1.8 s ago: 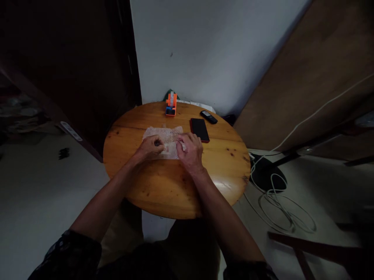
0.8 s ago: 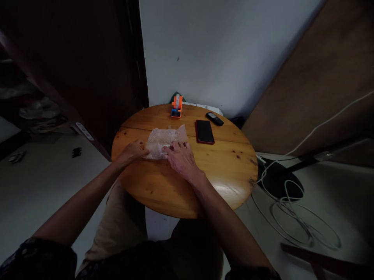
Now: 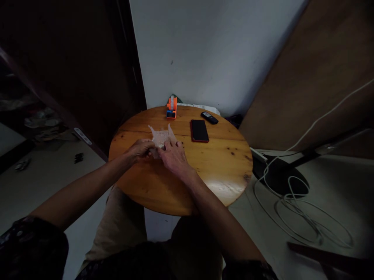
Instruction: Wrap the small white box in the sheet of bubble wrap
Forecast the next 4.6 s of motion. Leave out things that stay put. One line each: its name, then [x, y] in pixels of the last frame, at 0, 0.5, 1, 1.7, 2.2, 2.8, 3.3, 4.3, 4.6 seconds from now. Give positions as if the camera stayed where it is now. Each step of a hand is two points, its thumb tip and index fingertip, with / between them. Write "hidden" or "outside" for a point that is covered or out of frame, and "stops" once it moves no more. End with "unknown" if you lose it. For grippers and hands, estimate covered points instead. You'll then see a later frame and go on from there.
sheet of bubble wrap: [162, 140] [164, 139] [166, 141] [170, 143] [167, 141] stops
left hand: [155, 148]/[153, 146] [163, 149]/[163, 146] [164, 150]/[164, 148] [165, 152]/[167, 151] [166, 151]/[170, 149] [166, 150]/[169, 145] [164, 148]/[165, 140] [165, 150]/[168, 146] [165, 151]/[168, 146]
right hand: [162, 152]/[157, 149] [167, 153]/[163, 147] [174, 148]/[170, 144] [178, 147]/[178, 141] [168, 142]/[170, 141] [167, 148]/[167, 143] [165, 152]/[162, 143] [172, 140]/[171, 135] [165, 140]/[170, 140]

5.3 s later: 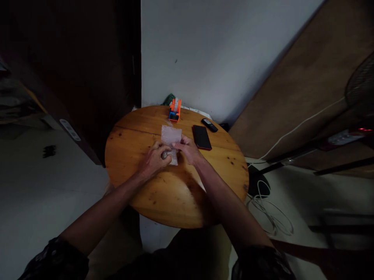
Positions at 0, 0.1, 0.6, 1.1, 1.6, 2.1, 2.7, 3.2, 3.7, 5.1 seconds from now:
sheet of bubble wrap: [171, 145] [171, 146] [171, 159] [171, 155] [172, 153] [173, 158] [172, 159] [172, 158] [172, 158] [169, 159]
left hand: [168, 156]/[170, 151] [168, 155]/[167, 149] [167, 159]/[169, 154] [169, 160]/[171, 149] [174, 158]/[171, 141] [174, 156]/[172, 145] [174, 153]/[171, 143] [173, 154]/[167, 140] [172, 154]/[168, 139] [170, 155]/[169, 151]
right hand: [172, 145]/[173, 140] [173, 147]/[174, 142] [172, 168]/[173, 159] [173, 156]/[175, 158] [174, 156]/[173, 152] [175, 156]/[175, 156] [175, 154]/[172, 157] [177, 148]/[176, 156] [171, 146]/[171, 149] [174, 160]/[169, 160]

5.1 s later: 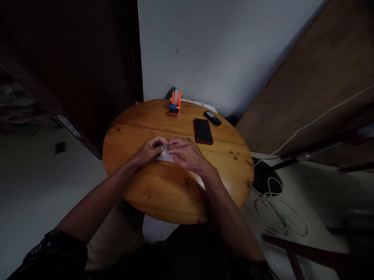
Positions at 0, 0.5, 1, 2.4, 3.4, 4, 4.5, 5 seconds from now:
left hand: [167, 149]/[166, 145] [168, 153]/[166, 149] [168, 154]/[166, 150] [164, 150]/[167, 138] [166, 149]/[167, 144] [166, 148]/[165, 145] stops
right hand: [171, 155]/[166, 154] [171, 158]/[167, 158] [178, 151]/[174, 143] [175, 154]/[173, 144] unknown

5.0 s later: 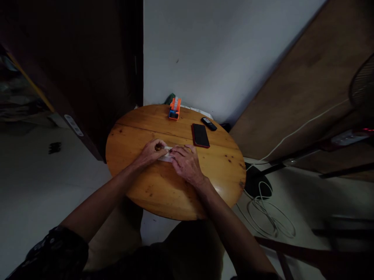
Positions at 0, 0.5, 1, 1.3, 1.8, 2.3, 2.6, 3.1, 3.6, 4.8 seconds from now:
right hand: [172, 158]/[167, 156] [173, 160]/[166, 157] [173, 161]/[168, 158] [172, 161]/[166, 157] [171, 161]/[165, 155] [169, 162]/[164, 154] [171, 162]/[165, 156] [172, 161]/[166, 157] [181, 155]/[177, 154] [171, 134]/[173, 129]

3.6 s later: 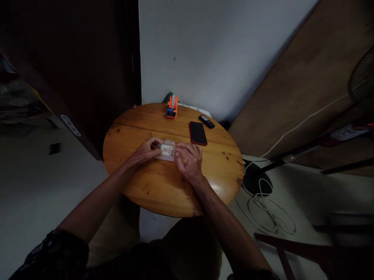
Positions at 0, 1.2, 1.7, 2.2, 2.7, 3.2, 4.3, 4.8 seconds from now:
right hand: [178, 153]/[174, 152] [168, 132]/[170, 128] [168, 137]/[167, 132] [168, 146]/[166, 146] [170, 150]/[166, 153] [168, 160]/[162, 153] [169, 167]/[163, 156] [176, 168]/[170, 159]

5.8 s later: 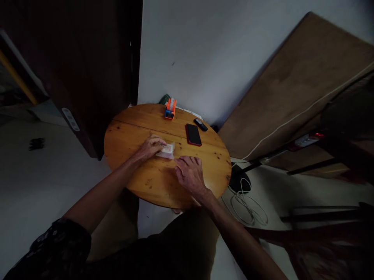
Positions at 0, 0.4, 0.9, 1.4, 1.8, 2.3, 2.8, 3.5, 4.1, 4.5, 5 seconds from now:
small white box: [167, 149] [167, 148] [167, 148] [167, 148] [167, 148] [168, 147] [168, 147] [169, 146] [170, 151] [168, 157] [171, 155]
left hand: [161, 146]/[165, 145] [151, 135]/[152, 134] [152, 136]/[152, 136] [153, 139]/[153, 139] [155, 142]/[156, 142] [158, 143]/[159, 143] [160, 146]/[162, 146] [161, 147]/[162, 146] [167, 152]/[160, 133] [166, 146]/[166, 141] [162, 138]/[165, 138]
right hand: [177, 167]/[173, 160] [181, 171]/[178, 168] [180, 170]/[178, 167] [176, 160]/[176, 152] [166, 158]/[168, 142] [167, 157]/[168, 147] [168, 154]/[168, 149] [173, 148]/[170, 149] [176, 127]/[173, 129] [177, 121]/[174, 124] [172, 142]/[170, 141]

